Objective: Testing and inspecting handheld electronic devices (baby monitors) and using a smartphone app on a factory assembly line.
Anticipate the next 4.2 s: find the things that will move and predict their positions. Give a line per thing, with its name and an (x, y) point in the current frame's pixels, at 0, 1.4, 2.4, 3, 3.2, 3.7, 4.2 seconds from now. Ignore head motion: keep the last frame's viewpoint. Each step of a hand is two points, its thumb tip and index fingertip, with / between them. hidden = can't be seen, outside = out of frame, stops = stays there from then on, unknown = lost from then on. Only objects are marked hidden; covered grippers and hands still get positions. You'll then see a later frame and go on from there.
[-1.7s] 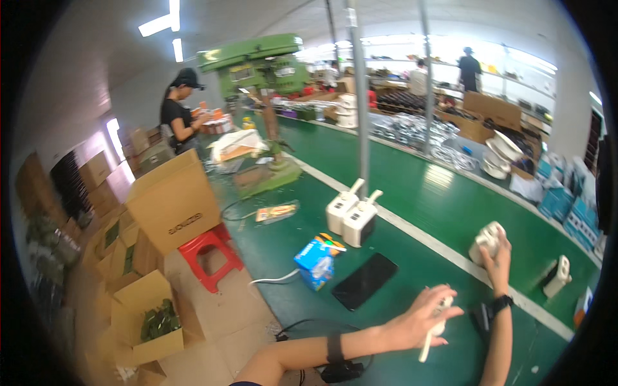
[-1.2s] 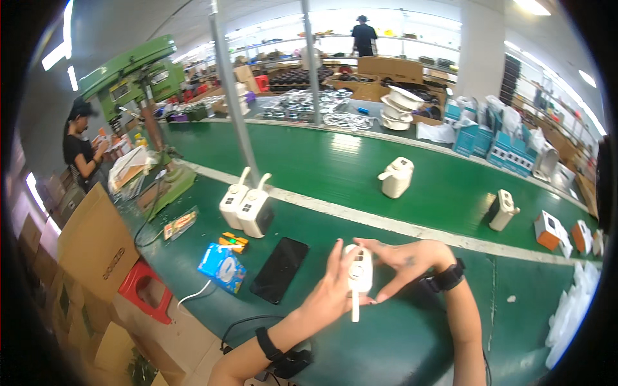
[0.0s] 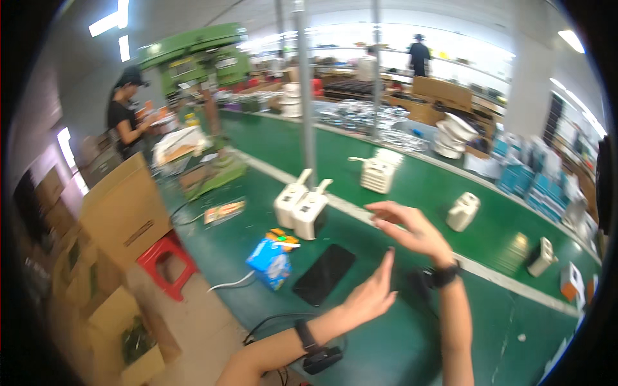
left hand: (392, 293)/(388, 253) (392, 292)/(396, 254) (390, 295)/(394, 256) (389, 296)/(395, 262) (389, 297)/(396, 263) (389, 296)/(396, 265) (388, 297)/(396, 269)
right hand: (376, 229)/(368, 208) (381, 357)/(411, 314) (389, 367)/(395, 358) (405, 377)/(415, 365) stops

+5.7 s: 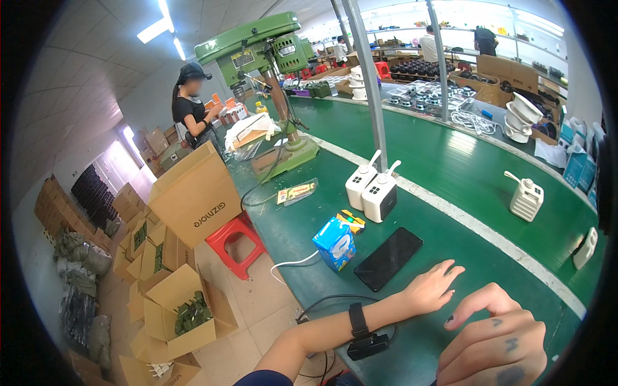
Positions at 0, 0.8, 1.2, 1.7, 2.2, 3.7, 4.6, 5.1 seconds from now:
right hand: outside/(449, 373) outside/(451, 375) outside/(449, 376) outside/(449, 379) outside/(447, 381) outside unknown

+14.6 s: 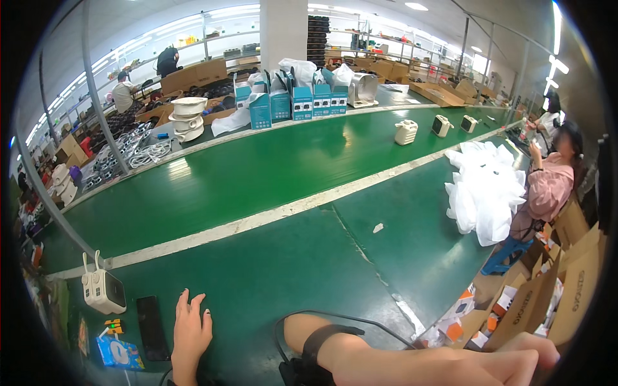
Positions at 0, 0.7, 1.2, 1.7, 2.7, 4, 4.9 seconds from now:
left hand: (206, 316)/(200, 298) (205, 316)/(200, 298) (204, 315)/(199, 298) (205, 314)/(200, 297) (217, 324)/(207, 301) (224, 330)/(217, 312) (225, 331)/(217, 311)

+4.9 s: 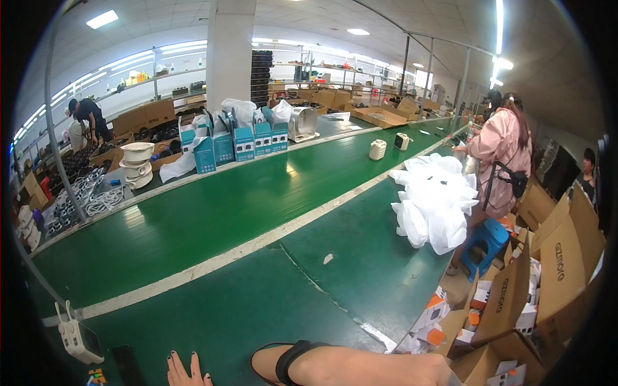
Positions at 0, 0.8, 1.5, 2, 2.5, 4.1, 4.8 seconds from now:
left hand: (202, 373)/(190, 355) (203, 373)/(191, 354) (205, 374)/(192, 353) (205, 375)/(192, 353) (205, 374)/(192, 351) (222, 370)/(203, 346) (224, 366)/(213, 346)

